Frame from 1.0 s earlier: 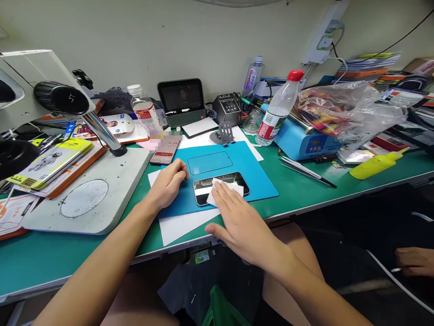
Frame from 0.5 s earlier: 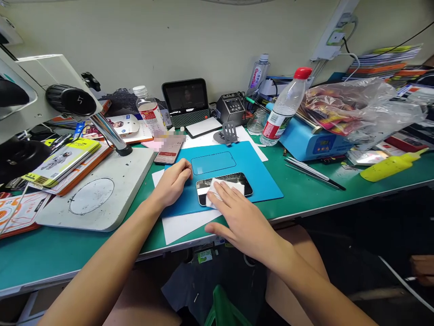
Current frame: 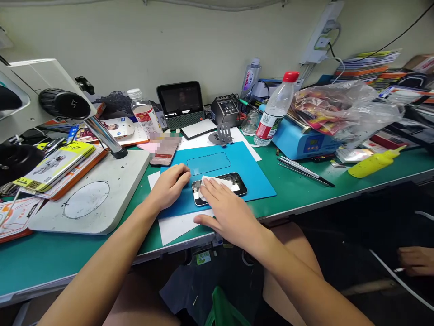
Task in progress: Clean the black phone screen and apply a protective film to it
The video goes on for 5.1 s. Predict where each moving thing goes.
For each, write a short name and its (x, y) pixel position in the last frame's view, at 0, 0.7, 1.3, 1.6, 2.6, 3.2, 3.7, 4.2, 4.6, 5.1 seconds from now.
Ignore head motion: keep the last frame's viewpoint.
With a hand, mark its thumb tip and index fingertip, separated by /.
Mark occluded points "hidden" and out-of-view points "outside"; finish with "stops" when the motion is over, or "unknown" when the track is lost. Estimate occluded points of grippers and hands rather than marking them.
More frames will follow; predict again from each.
white cleaning wipe: (216, 188) (213, 199) (209, 203) (199, 189) (241, 185) (235, 179) (233, 184) (197, 190) (221, 186) (225, 180)
left hand: (191, 172)/(189, 180) (187, 169)/(188, 180) (186, 168)/(188, 179) (188, 168)/(187, 180) (201, 185)/(197, 180) (206, 198)/(200, 179) (198, 177)/(198, 174) (179, 160)/(187, 166) (180, 161)/(190, 168) (181, 161)/(190, 169)
right hand: (193, 222)/(199, 188) (193, 242)/(198, 199) (188, 246)/(192, 203) (176, 228)/(188, 188) (222, 208)/(227, 181) (217, 204)/(226, 177) (205, 214)/(221, 180) (169, 227)/(186, 186) (190, 219)/(211, 182) (204, 206)/(214, 174)

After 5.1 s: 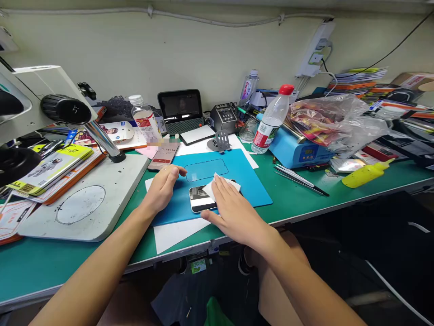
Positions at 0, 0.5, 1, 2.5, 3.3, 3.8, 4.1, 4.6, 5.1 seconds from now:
white cleaning wipe: (221, 187) (225, 186) (220, 192) (210, 198) (212, 200) (220, 198) (226, 197) (209, 200) (197, 197)
right hand: (199, 214)/(211, 181) (204, 211)/(215, 179) (201, 222)/(209, 187) (190, 240)/(198, 196) (176, 237)/(202, 195) (184, 231)/(211, 193) (210, 233)/(211, 194) (205, 233)/(197, 204) (183, 227)/(184, 196)

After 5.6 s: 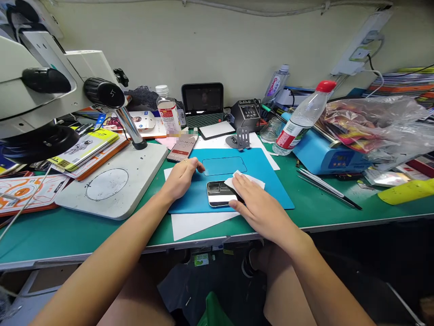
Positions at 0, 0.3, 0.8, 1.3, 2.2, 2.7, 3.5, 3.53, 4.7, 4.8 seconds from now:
white cleaning wipe: (243, 184) (215, 192) (218, 193) (219, 190) (232, 187) (217, 184) (214, 189) (214, 188) (223, 200) (225, 199)
right hand: (224, 202)/(228, 178) (195, 225)/(204, 188) (197, 228)/(207, 189) (196, 223)/(207, 188) (201, 204)/(223, 179) (192, 207)/(207, 178) (190, 220)/(204, 186) (190, 217)/(204, 185) (200, 234)/(211, 196) (205, 235)/(213, 196)

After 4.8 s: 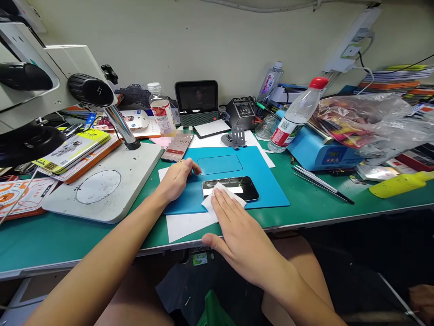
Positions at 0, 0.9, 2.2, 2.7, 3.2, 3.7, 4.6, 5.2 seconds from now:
white cleaning wipe: (221, 198) (216, 199) (244, 192) (250, 200) (248, 197) (216, 188) (221, 184) (215, 187)
left hand: (192, 158)/(201, 175) (192, 158)/(201, 175) (192, 159)/(201, 175) (193, 159)/(201, 176) (194, 159)/(202, 175) (191, 158)/(201, 169) (191, 157)/(198, 160) (197, 168)/(191, 180)
right hand: (200, 235)/(209, 195) (188, 234)/(204, 193) (223, 219)/(233, 186) (226, 229)/(238, 192) (225, 227)/(237, 190) (193, 233)/(206, 189) (195, 217)/(211, 180) (187, 215)/(206, 179)

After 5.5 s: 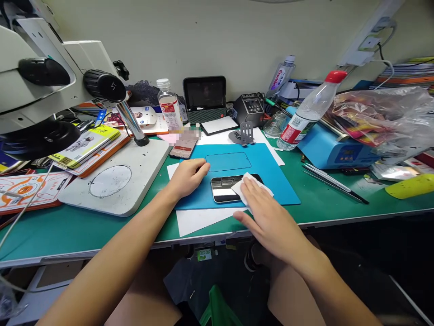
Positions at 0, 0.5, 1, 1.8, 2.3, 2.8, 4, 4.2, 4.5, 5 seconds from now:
white cleaning wipe: (250, 188) (248, 187) (248, 188) (224, 184) (218, 185) (226, 185) (253, 186) (252, 180) (259, 189) (258, 185)
right hand: (230, 213)/(237, 181) (225, 213)/(232, 181) (225, 217)/(232, 183) (197, 215)/(214, 179) (195, 220)/(209, 182) (204, 220)/(215, 183) (232, 210)/(238, 179) (233, 199)/(244, 172) (240, 213)/(245, 182) (237, 208)/(245, 180)

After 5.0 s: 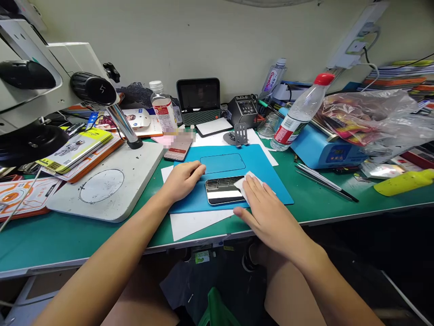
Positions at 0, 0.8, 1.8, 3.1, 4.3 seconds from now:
white cleaning wipe: (252, 187) (215, 183) (211, 183) (253, 196) (242, 190)
left hand: (205, 166)/(201, 178) (202, 164)/(202, 175) (192, 156)/(203, 173) (196, 159)/(204, 176) (197, 157)/(205, 175)
right hand: (232, 210)/(240, 181) (181, 212)/(204, 178) (184, 211)/(202, 179) (236, 227)/(243, 189) (220, 221)/(226, 184)

